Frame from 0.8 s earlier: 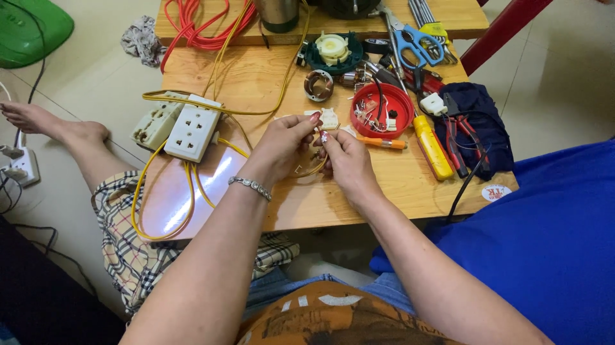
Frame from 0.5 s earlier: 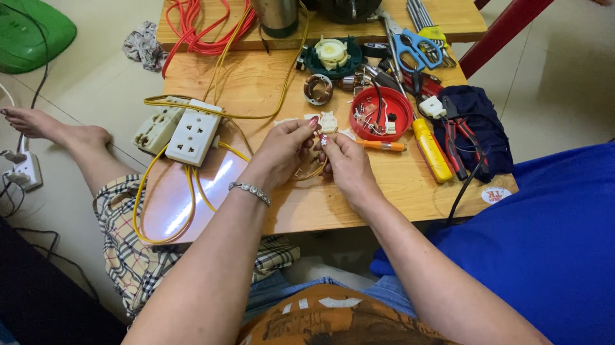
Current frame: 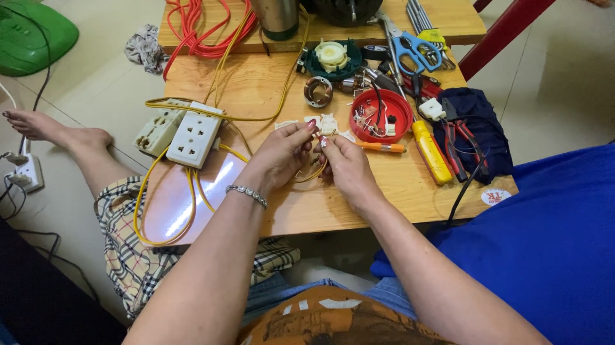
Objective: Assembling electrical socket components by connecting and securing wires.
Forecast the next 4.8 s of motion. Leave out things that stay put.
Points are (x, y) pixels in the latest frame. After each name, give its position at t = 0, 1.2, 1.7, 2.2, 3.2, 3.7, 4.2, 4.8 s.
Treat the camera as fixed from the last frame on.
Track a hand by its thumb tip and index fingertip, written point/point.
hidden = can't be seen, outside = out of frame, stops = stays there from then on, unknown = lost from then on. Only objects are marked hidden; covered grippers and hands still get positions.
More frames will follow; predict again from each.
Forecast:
left hand: (315, 124)/(314, 129) (295, 119)/(297, 111) (298, 118)/(293, 112) (314, 126)/(311, 123) (290, 112)/(288, 118) (293, 119)/(295, 110) (294, 119)/(296, 113) (293, 116)/(303, 108)
right hand: (324, 140)/(315, 151) (321, 142)/(322, 140) (320, 142)/(322, 141) (321, 142)/(322, 141) (321, 140)/(321, 140) stops

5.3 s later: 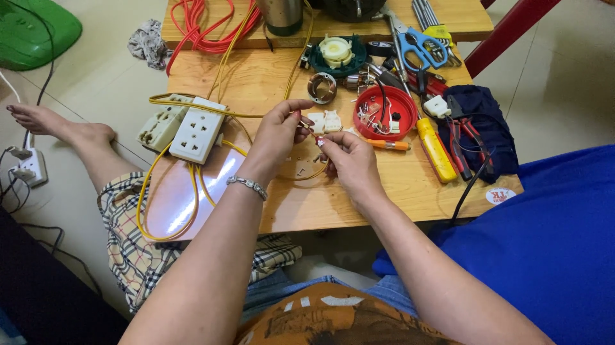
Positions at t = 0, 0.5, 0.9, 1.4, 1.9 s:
left hand: (295, 111)/(310, 103) (299, 112)/(312, 102) (309, 116)/(310, 114) (317, 121)/(316, 122) (309, 119)/(309, 119)
right hand: (322, 143)/(321, 142) (320, 144)/(321, 143) (322, 142)/(321, 140) (313, 142)/(316, 142) (372, 135)/(366, 127)

